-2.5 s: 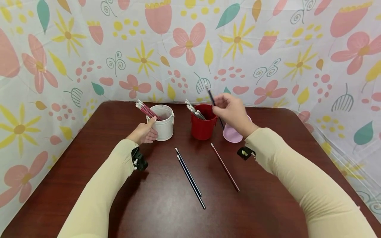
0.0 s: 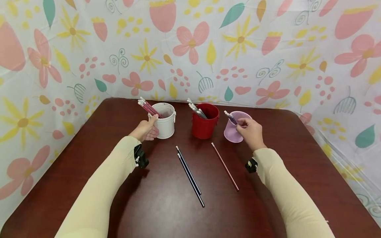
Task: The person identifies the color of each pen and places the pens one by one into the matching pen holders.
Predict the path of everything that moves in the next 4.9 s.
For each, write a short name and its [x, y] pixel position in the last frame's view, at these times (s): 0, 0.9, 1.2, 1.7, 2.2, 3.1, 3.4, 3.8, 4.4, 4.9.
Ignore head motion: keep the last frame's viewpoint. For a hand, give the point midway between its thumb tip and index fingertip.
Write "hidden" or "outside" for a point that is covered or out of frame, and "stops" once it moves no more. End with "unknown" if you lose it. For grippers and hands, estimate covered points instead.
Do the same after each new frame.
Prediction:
dark blue pencil: [189, 170] [189, 170] [189, 170] [188, 173] [187, 171] [187, 132] [200, 118] [239, 101] [254, 95] [246, 110]
right hand: [244, 124] [200, 174] [199, 172] [195, 175] [196, 176] [190, 138] [203, 122] [238, 102] [253, 97] [247, 113]

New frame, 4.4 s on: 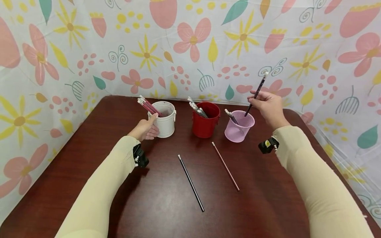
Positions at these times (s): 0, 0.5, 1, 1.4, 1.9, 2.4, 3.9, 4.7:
dark blue pencil: [256, 94] [247, 110] [242, 116] [242, 117] hidden hidden hidden hidden
red pencil: [226, 167] [226, 167] [226, 167] [226, 167] [226, 167] [226, 167] [226, 162] [224, 147]
right hand: [255, 97] [249, 112] [247, 121] [245, 122] [255, 123] [242, 143] [227, 157] [226, 140]

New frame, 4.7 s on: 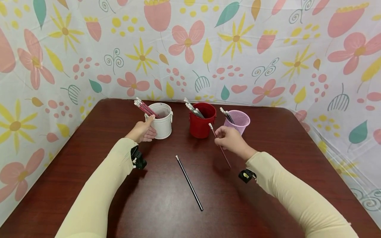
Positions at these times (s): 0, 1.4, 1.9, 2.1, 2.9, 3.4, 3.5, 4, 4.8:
red pencil: [220, 145] [180, 105] [168, 111] [167, 113] [163, 117] hidden hidden hidden hidden
right hand: [222, 139] [188, 96] [172, 102] [170, 106] [171, 116] [183, 152] [186, 159] [192, 177] [195, 183]

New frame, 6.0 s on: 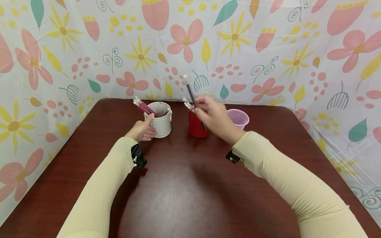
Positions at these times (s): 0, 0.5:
dark blue pencil: [195, 103] [259, 64]
right hand: [202, 108] [256, 69]

